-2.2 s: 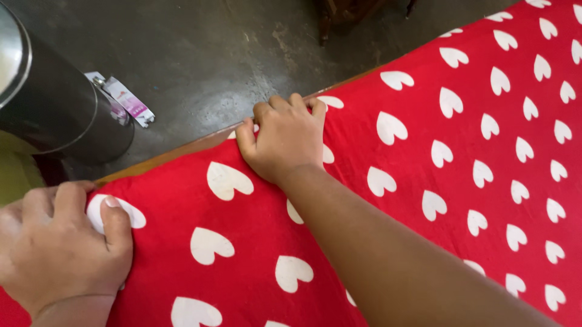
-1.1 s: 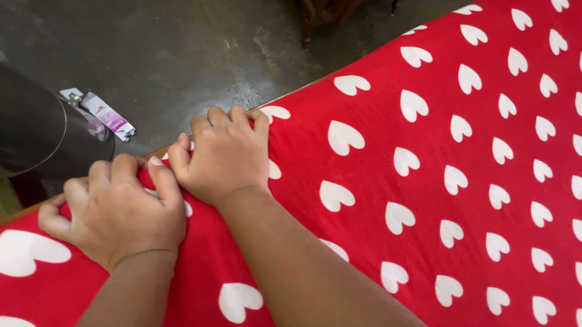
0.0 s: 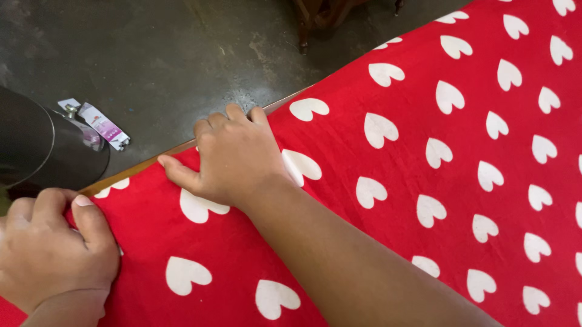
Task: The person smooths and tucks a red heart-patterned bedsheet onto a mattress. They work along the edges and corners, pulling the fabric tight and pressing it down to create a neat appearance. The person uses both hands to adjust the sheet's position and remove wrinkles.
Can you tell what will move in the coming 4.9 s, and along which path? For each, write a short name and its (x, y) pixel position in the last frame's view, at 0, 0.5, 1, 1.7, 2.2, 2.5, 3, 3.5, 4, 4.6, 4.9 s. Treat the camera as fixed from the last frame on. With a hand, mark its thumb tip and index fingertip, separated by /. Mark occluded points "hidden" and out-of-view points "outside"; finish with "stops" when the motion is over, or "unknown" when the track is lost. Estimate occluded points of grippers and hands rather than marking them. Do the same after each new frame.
red bedsheet with white hearts: (398, 195) (397, 190) (391, 187) (385, 193) (376, 193) (395, 191) (467, 170) (471, 164) (472, 167) (479, 159) (477, 156)
left hand: (78, 217)/(79, 222) (81, 219)/(81, 223) (86, 218)/(85, 227) (84, 212)/(75, 217) (185, 164)/(174, 149) (190, 164)/(184, 153) (213, 158)/(188, 158) (206, 169)/(188, 169) (262, 150)/(248, 119) (279, 123)/(267, 117) (283, 115)/(265, 124)
right hand: (166, 164)/(215, 147) (183, 147)/(210, 134) (186, 141)/(204, 127) (184, 137)/(204, 125) (190, 132)/(209, 130) (190, 131)/(202, 120) (263, 122)/(285, 104) (286, 107)/(301, 101) (291, 103)/(305, 92) (301, 98)/(307, 92) (310, 93)/(319, 89)

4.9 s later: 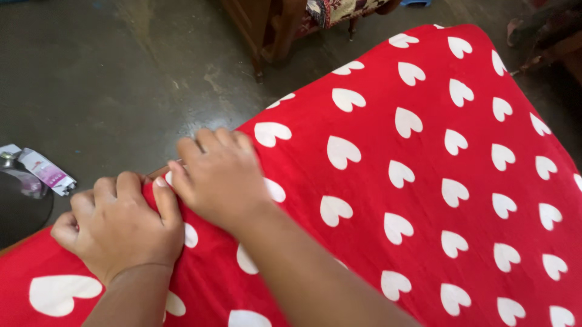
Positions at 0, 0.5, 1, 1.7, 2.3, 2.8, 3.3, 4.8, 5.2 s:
red bedsheet with white hearts: (368, 213) (405, 197) (380, 183) (370, 210) (369, 195) (442, 199) (440, 192) (407, 168) (400, 164)
left hand: (159, 185)/(142, 195) (156, 188)/(144, 199) (153, 193)/(142, 201) (147, 202)/(140, 204) (205, 188)/(187, 164) (358, 121)/(316, 90) (343, 105)/(302, 103) (320, 104)/(301, 105) (316, 104)/(298, 104)
right hand: (174, 167)/(189, 158) (214, 175)/(256, 138) (234, 136)/(252, 133) (382, 121)/(439, 103) (380, 123)/(433, 101) (381, 125)/(435, 103) (382, 126)/(439, 101) (353, 79)/(372, 85) (372, 62)/(374, 68)

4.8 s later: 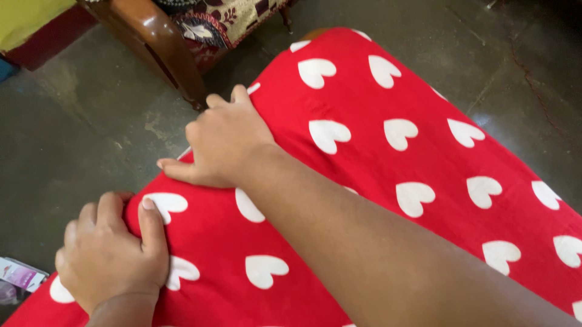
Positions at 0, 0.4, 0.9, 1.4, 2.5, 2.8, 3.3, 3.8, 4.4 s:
red bedsheet with white hearts: (291, 241) (278, 241) (304, 234) (311, 228) (312, 198) (312, 194) (328, 174) (360, 154) (309, 172)
left hand: (147, 204)/(129, 209) (146, 202)/(128, 207) (145, 206)/(127, 211) (144, 204)/(127, 211) (265, 106)/(229, 119) (261, 105)/(230, 120) (251, 112)/(226, 128) (240, 117)/(224, 136) (244, 115)/(223, 121)
right hand: (165, 169)/(218, 150) (182, 140)/(203, 137) (220, 134)/(243, 90) (306, 108)/(354, 65) (371, 102)/(410, 85) (373, 100)/(411, 83) (371, 98)/(414, 75) (316, 33)/(342, 30) (258, 72)/(280, 67)

